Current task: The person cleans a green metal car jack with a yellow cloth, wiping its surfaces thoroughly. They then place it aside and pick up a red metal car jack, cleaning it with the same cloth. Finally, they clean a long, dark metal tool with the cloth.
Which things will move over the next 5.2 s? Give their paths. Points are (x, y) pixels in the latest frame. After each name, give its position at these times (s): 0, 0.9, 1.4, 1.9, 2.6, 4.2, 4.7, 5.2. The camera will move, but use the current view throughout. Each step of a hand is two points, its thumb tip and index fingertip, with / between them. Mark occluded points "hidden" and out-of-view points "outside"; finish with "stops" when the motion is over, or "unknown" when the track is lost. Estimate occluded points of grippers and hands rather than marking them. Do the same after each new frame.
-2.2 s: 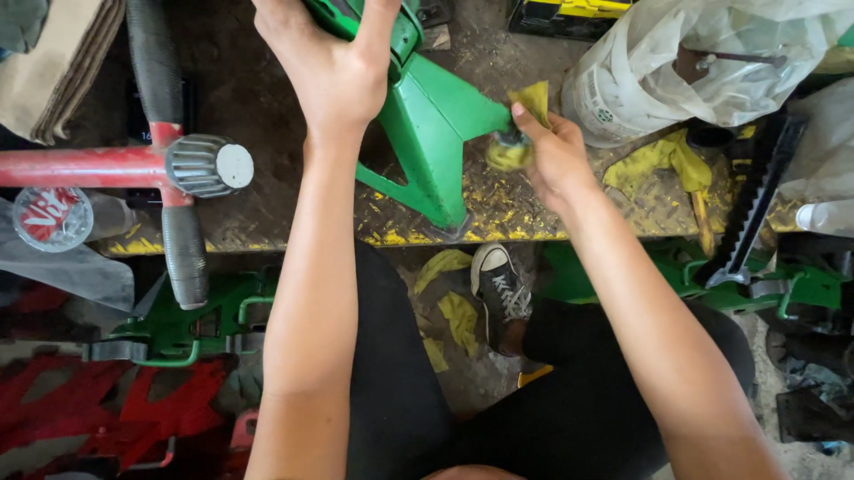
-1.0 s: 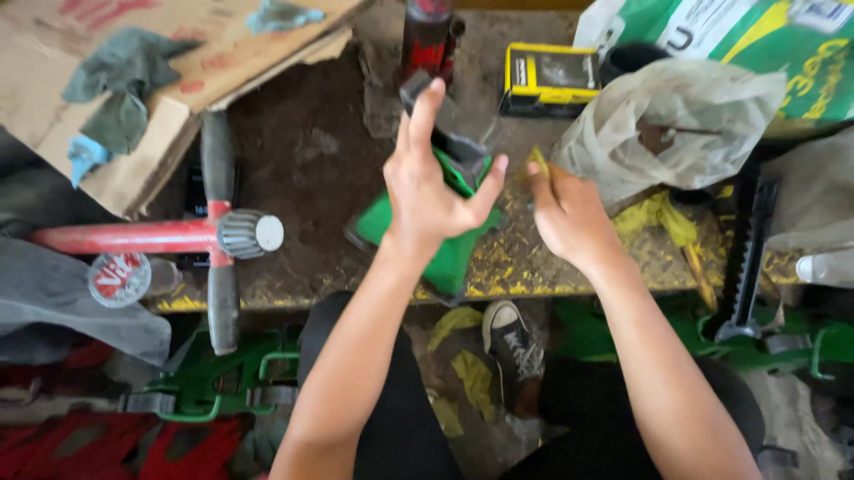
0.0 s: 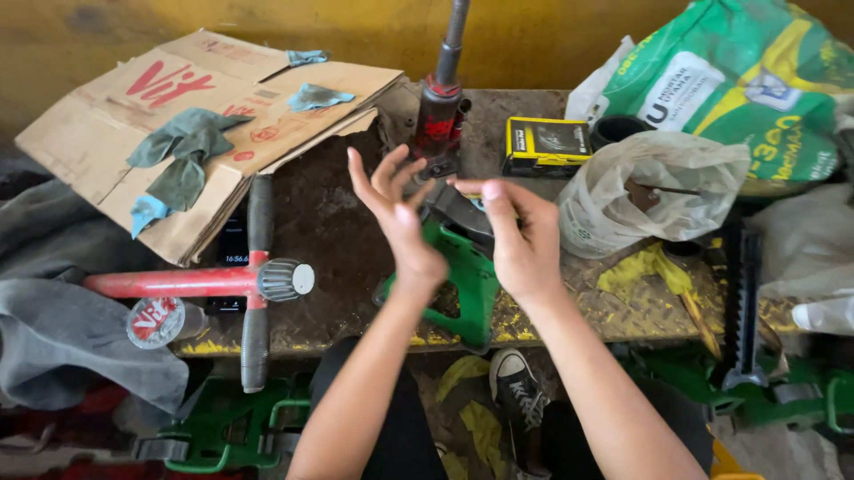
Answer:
green metal jack stand: (456, 267) (441, 304) (441, 304) (418, 301) (413, 294) (469, 307) (468, 415) (401, 439)
yellow cloth with blue scrap: (478, 204) (497, 245) (419, 269) (384, 223) (378, 262) hidden hidden hidden
left hand: (413, 201)/(352, 151) (427, 199)/(397, 186) (414, 251)/(432, 243) (378, 229)/(413, 226) (342, 216)/(417, 235) (559, 325)/(515, 284) outside outside
right hand: (496, 185)/(462, 188) (507, 244)/(508, 221) (422, 312)/(443, 269) (444, 339)/(477, 281) (457, 383)/(479, 321) (553, 308)/(546, 296) unknown

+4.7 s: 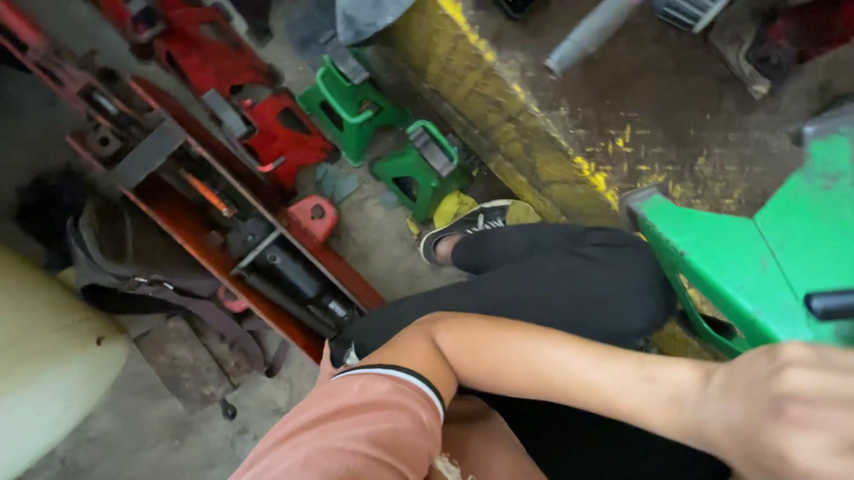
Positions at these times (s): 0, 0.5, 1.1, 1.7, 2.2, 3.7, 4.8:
green metal jack stand: (781, 260) (686, 228) (408, 236) (405, 244) (412, 242) (418, 233) (418, 237)
red metal jack stand base: (283, 136) (283, 136) (283, 136) (283, 136) (283, 136) (283, 136) (314, 145)
long dark metal ratchet bar: (227, 115) (227, 115) (227, 115) hidden hidden hidden (276, 130)
left hand: (829, 470)/(805, 440) outside (435, 345)/(379, 286) (437, 300)/(402, 256) (446, 265)/(412, 223) (299, 140)/(290, 136) (266, 139)/(294, 156)

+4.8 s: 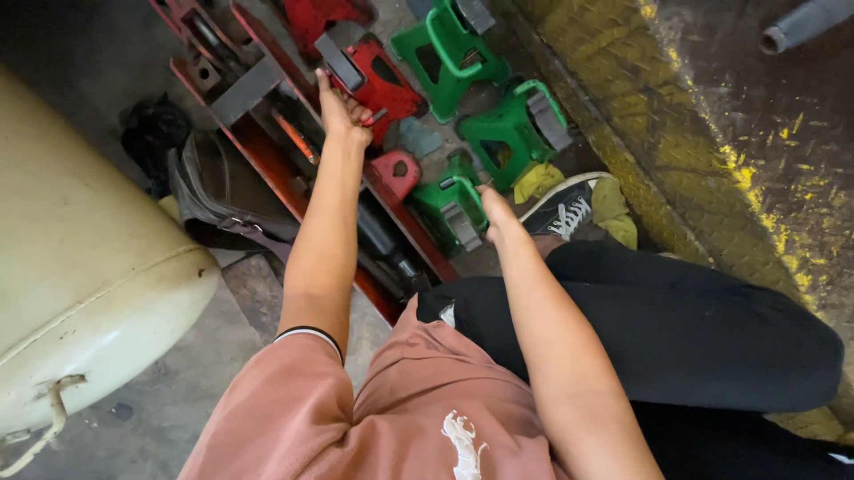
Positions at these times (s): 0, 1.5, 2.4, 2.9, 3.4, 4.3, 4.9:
yellow cloth with blue scrap: hidden hidden hidden hidden (340, 78) (329, 56) hidden
red metal jack stand base: (378, 87) (385, 92) (382, 92) (390, 79) (405, 83) (399, 73) (392, 87)
long dark metal ratchet bar: (339, 61) (333, 58) (321, 45) (316, 33) (328, 37) (313, 7) (297, 36)
left hand: (315, 67)/(342, 92) (319, 61)/(345, 51) (312, 49)/(340, 58) (306, 43)/(329, 67) (318, 47)/(343, 41) (309, 26)/(332, 36) (301, 45)/(307, 75)

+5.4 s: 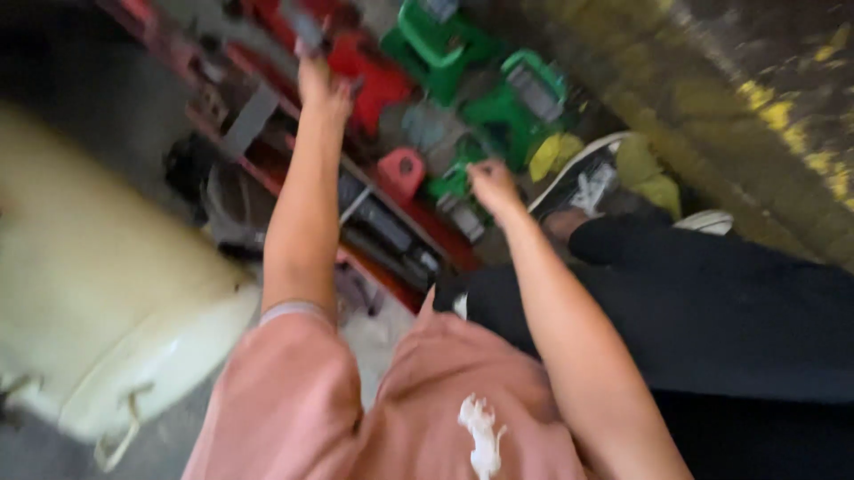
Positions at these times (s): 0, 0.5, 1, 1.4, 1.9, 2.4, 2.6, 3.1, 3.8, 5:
green metal jack stand: (456, 191) (457, 202) (454, 199) (447, 182) hidden hidden hidden (611, 146) hidden hidden
yellow cloth with blue scrap: hidden (311, 83) (268, 103) (309, 172) outside outside outside outside outside outside
red metal jack stand base: (363, 73) (366, 101) (320, 87) (357, 115) hidden hidden outside outside outside outside
long dark metal ratchet bar: (304, 29) (288, 29) (298, 47) (410, 202) outside outside outside outside outside outside
left hand: (300, 47)/(326, 32) (289, 56)/(307, 76) (258, 61)/(274, 92) (317, 127)/(323, 177) unknown
right hand: (467, 172)/(468, 178) (463, 171)/(465, 176) (462, 160)/(462, 165) (452, 154)/(460, 155) (453, 203)/(458, 174) unknown

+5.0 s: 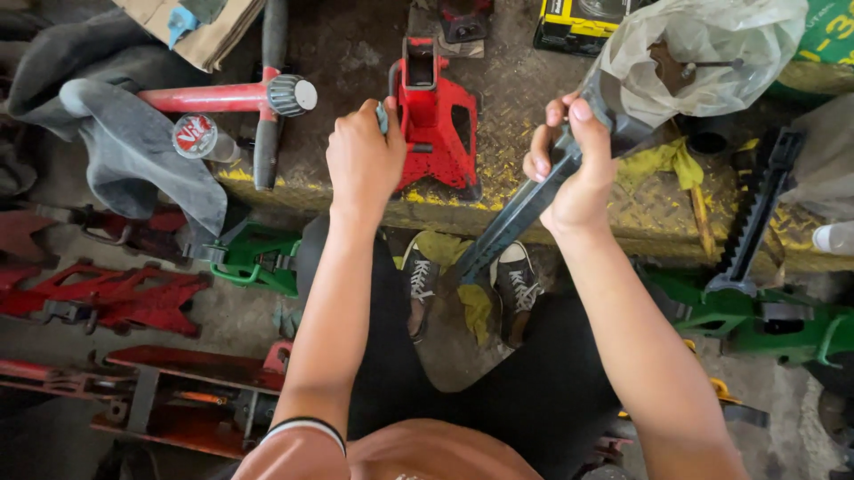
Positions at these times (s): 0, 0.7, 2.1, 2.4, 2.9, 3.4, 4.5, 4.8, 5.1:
yellow cloth with blue scrap: (383, 117) (511, 125) (590, 99) (599, 204) hidden hidden (615, 142) (606, 106) (574, 111)
long dark metal ratchet bar: (547, 187) (545, 158) (510, 115) (472, 142) (467, 120) (477, 89) (431, 93) (434, 69) (444, 58)
left hand: (391, 102)/(385, 129) (448, 58)/(558, 76) (522, 70)/(516, 156) (478, 62)/(500, 149) (467, 58)/(499, 116) (459, 37)/(502, 129) (415, 17)/(460, 106) (413, 8)/(465, 93) (419, 17)/(473, 97)
right hand: (584, 110)/(570, 106) (502, 170)/(513, 123) (603, 85)/(589, 73) (588, 181)/(573, 183) (471, 318)/(469, 313) (464, 293)/(461, 292) (590, 146)/(596, 125) (592, 120)/(592, 88) (567, 139)/(570, 109)

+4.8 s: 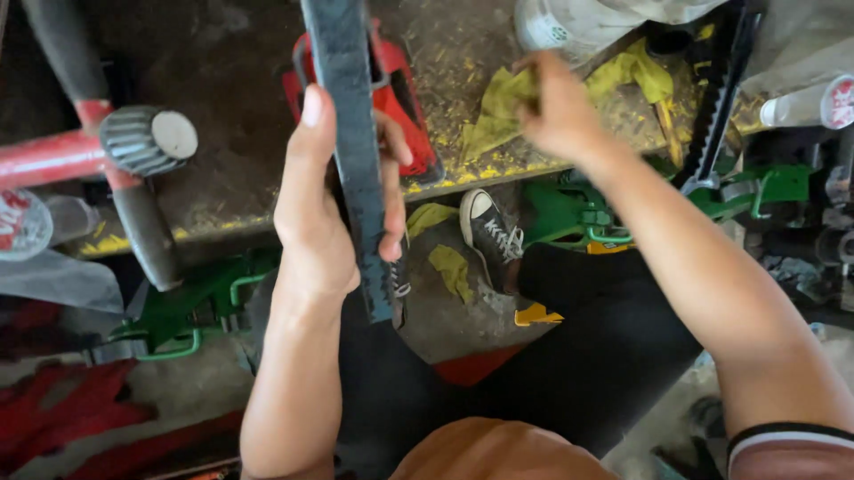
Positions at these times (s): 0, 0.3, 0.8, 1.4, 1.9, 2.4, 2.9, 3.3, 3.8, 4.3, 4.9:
yellow cloth with blue scrap: (531, 91) (498, 99) (441, 179) (414, 179) outside (539, 6) outside (482, 57) (517, 58) (504, 75) (524, 1)
long dark metal ratchet bar: (354, 147) (362, 125) (407, 107) (419, 120) (464, 131) (471, 165) (492, 143) (518, 151) (521, 157) (520, 159) (506, 153)
left hand: (303, 80)/(399, 159) (314, 85)/(409, 159) (357, 102)/(428, 176) (385, 113)/(434, 181) (409, 121)/(460, 200) (450, 143)/(477, 196) (461, 150)/(478, 202) (474, 160)/(494, 203) (484, 171)/(490, 214) (481, 176)/(490, 206) (477, 166)/(480, 214)
right hand: (520, 109)/(512, 71) (497, 131)/(493, 97) (473, 203)/(483, 197) (437, 188)/(425, 190) outside (568, 26)/outside outside outside/(466, 25) outside/(518, 21) outside/(510, 40) outside/(529, 18)

